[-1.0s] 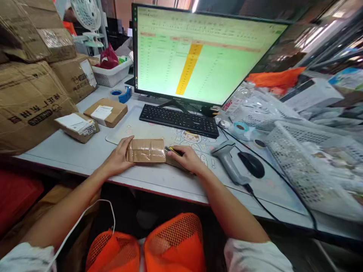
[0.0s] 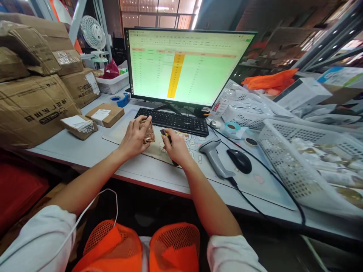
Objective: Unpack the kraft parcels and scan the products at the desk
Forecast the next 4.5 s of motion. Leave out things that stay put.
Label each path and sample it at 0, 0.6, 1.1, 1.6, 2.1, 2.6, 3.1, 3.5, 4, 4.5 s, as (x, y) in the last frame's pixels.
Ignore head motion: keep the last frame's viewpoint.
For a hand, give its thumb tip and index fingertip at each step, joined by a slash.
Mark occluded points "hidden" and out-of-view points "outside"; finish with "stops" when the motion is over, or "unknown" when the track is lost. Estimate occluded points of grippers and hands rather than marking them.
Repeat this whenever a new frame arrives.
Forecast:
small taped kraft box: (147, 131) (151, 135) (146, 135) (143, 143) (139, 148) (139, 148) (141, 146) (143, 146) (140, 149) (139, 142)
black and yellow utility knife: (168, 140) hidden hidden hidden (174, 152) (188, 159) stops
left hand: (147, 140)/(152, 117) (151, 138)/(152, 116) (149, 143)/(134, 112) (141, 153)/(133, 125) (133, 157)/(134, 143) (136, 156)/(137, 151) (137, 156)/(137, 151) (137, 154)/(141, 143) (138, 167)/(136, 163) (135, 150)/(136, 147)
right hand: (163, 136)/(160, 133) (161, 141)/(157, 137) (161, 138)/(157, 133) (159, 151)/(155, 147) (173, 152)/(172, 146) (138, 147)/(137, 139) (144, 129)/(148, 138) (142, 130)/(149, 139) (146, 131)/(150, 139) (139, 142)/(139, 146)

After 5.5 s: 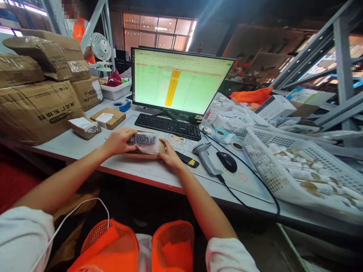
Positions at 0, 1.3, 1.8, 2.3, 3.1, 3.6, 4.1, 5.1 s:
clear bubble wrap bag: (146, 142) hidden hidden hidden (155, 140) (160, 129) (130, 124) (131, 145)
small black product box: (144, 140) hidden hidden hidden (155, 141) (158, 138) (144, 143) (155, 133)

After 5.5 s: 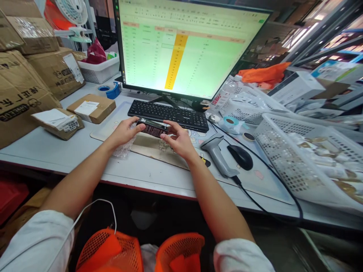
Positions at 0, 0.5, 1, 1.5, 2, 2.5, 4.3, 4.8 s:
clear bubble wrap bag: (123, 148) (123, 151) (124, 150) (127, 149) (128, 150) (129, 153) (140, 162) (140, 162)
gray barcode scanner: (218, 154) (218, 154) (218, 154) (213, 146) (215, 159) (214, 137) (221, 151) (221, 151)
left hand: (146, 125)/(144, 122) (150, 134)/(148, 121) (152, 137)/(147, 122) (134, 107)/(143, 130) (138, 111)/(148, 129) (147, 124)/(149, 126) (158, 145)/(154, 115) (154, 143)/(155, 119)
right hand: (160, 134)/(162, 122) (166, 125)/(167, 137) (207, 134)/(209, 135) (208, 151)/(216, 149) (226, 182)/(224, 179) (210, 144)/(215, 142) (154, 139)/(156, 128) (150, 143)/(153, 132)

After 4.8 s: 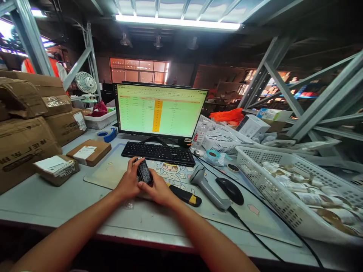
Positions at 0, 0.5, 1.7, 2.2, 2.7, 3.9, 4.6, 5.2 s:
clear bubble wrap bag: (129, 204) (131, 190) (130, 193) hidden hidden hidden hidden hidden
small black product box: (145, 173) (152, 167) hidden (135, 165) (137, 169) (139, 169) (140, 171) (141, 172)
left hand: (143, 182)/(143, 159) (146, 189)/(139, 155) unknown
right hand: (139, 182)/(142, 170) (145, 178)/(150, 160) (136, 190)/(137, 190) unknown

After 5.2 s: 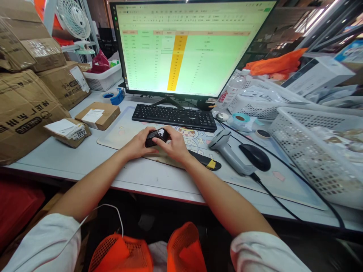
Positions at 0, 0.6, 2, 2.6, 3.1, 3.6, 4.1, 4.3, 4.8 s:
small black product box: (157, 137) (151, 132) (156, 134) (157, 123) (154, 131) (157, 134) (153, 135) (154, 136) (154, 131)
left hand: (158, 151)/(156, 131) (157, 145)/(156, 132) (159, 146)/(159, 128) (146, 125)/(147, 116) (154, 137)/(148, 131) (156, 139)/(149, 129) (161, 145)/(157, 141) (162, 147)/(156, 139) (156, 134)/(145, 119)
right hand: (152, 138)/(158, 134) (153, 141)/(154, 121) (163, 127)/(163, 127) (163, 128)/(166, 118) (162, 131)/(163, 126) (159, 139)/(160, 130) (157, 145)/(157, 142) (156, 145)/(156, 141) (155, 142)/(159, 133)

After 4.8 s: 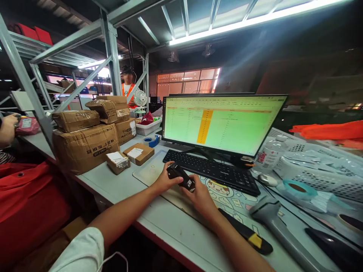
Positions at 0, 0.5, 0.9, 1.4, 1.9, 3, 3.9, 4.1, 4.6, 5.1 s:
left hand: (183, 179)/(174, 164) (183, 180)/(177, 169) (185, 186)/(180, 174) (187, 192)/(183, 175) (187, 190)/(182, 180) (181, 186)/(180, 176) (181, 184)/(177, 170) (181, 184)/(176, 171) (182, 184)/(176, 170) (178, 174)/(178, 170)
right hand: (181, 187)/(186, 180) (182, 184)/(183, 175) (181, 187)/(181, 180) (183, 187)/(182, 183) (180, 189)/(180, 181) (186, 180)/(191, 173) (196, 173)/(187, 181) (199, 171)/(187, 180) (190, 177)/(188, 183) (177, 194)/(180, 185)

